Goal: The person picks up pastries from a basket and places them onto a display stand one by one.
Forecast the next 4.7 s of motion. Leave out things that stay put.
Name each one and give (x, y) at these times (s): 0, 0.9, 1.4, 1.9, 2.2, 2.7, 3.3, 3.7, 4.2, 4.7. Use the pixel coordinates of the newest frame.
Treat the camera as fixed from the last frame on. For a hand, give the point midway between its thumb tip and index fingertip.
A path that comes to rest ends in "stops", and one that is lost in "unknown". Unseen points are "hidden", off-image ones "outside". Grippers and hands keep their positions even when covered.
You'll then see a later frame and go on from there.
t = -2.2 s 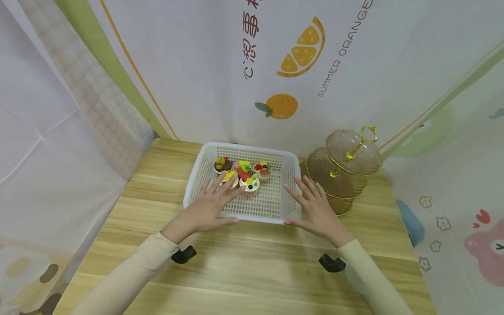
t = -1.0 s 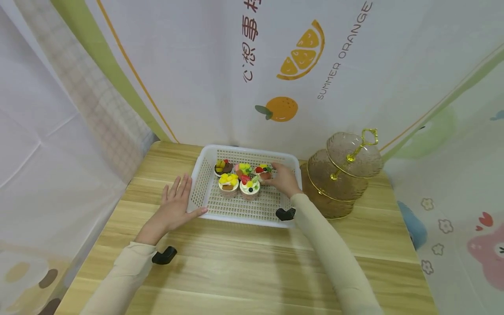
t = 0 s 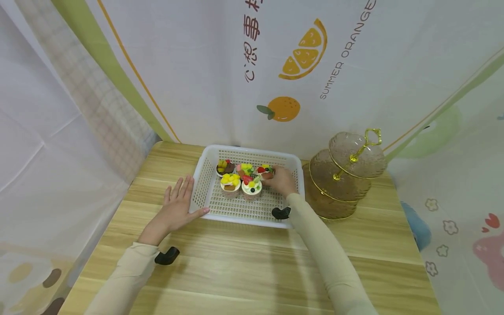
cream cupcake with strawberry and pink wafer: (266, 171) (273, 164) (282, 167) (303, 168) (328, 164) (364, 158) (366, 160) stops
right hand: (263, 174) (271, 165) (281, 169) (303, 170) (330, 167) (363, 161) (370, 162) (367, 163) (368, 165) (372, 172)

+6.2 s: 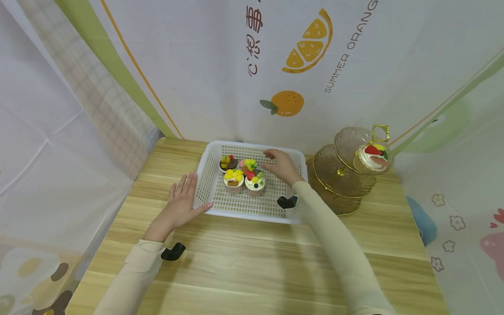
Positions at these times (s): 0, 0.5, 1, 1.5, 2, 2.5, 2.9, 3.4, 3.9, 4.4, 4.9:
cupcake with pink, yellow and green toppings: (248, 165) (248, 165) (248, 166) (248, 166) (250, 165) (258, 159) (263, 158) (282, 168) (318, 177) (338, 178) (341, 175)
right hand: (259, 158) (259, 164) (253, 166) (247, 166) (248, 166) (256, 160) (260, 160) (282, 169) (319, 181) (338, 181) (340, 179)

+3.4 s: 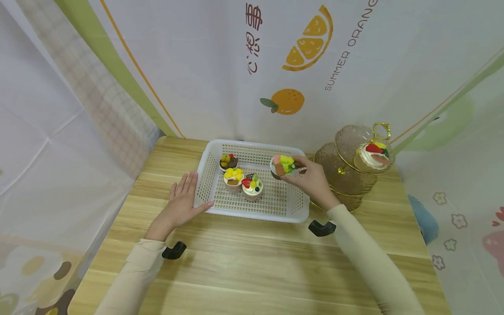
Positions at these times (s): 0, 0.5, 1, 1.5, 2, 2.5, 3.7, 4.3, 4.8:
cupcake with pink, yellow and green toppings: (282, 166) (318, 176) (338, 177) (342, 173) (337, 168) stops
right hand: (282, 168) (319, 179) (339, 180) (341, 177) (334, 173) (333, 171) (319, 186) (255, 163) (234, 158)

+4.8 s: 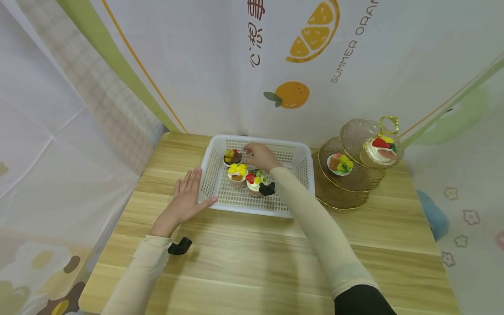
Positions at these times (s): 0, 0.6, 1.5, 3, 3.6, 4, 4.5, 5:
chocolate cupcake with fruit: (232, 157) (233, 157) (233, 157) (272, 157) (322, 179) (361, 187) (376, 176) (370, 171)
right hand: (238, 154) (231, 158) (231, 159) (271, 160) (324, 184) (361, 190) (376, 180) (373, 174)

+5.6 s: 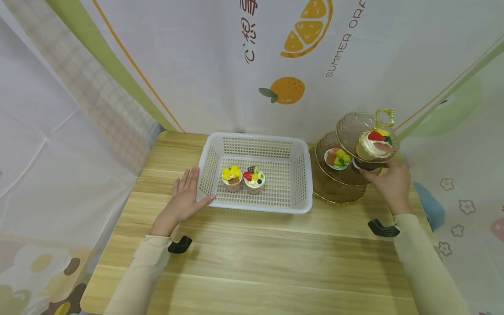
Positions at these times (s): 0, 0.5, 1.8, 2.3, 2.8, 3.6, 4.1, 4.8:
right hand: (366, 166) (365, 168) (325, 181) (256, 162) (244, 155) (240, 165) (234, 171) (231, 174)

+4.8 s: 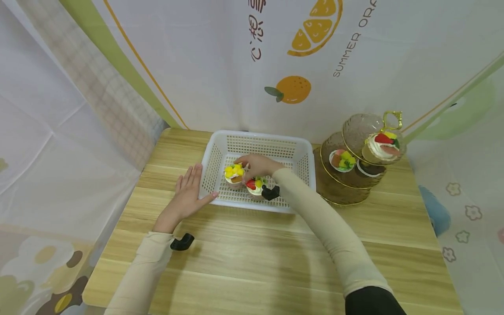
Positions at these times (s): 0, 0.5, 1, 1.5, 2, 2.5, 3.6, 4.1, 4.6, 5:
cream cupcake with yellow mango pieces: (234, 174) (234, 174) (234, 170) (238, 156) (264, 156) (306, 171) (331, 194) (329, 188) stops
right hand: (234, 173) (232, 174) (232, 170) (237, 156) (262, 156) (306, 174) (331, 197) (329, 190) stops

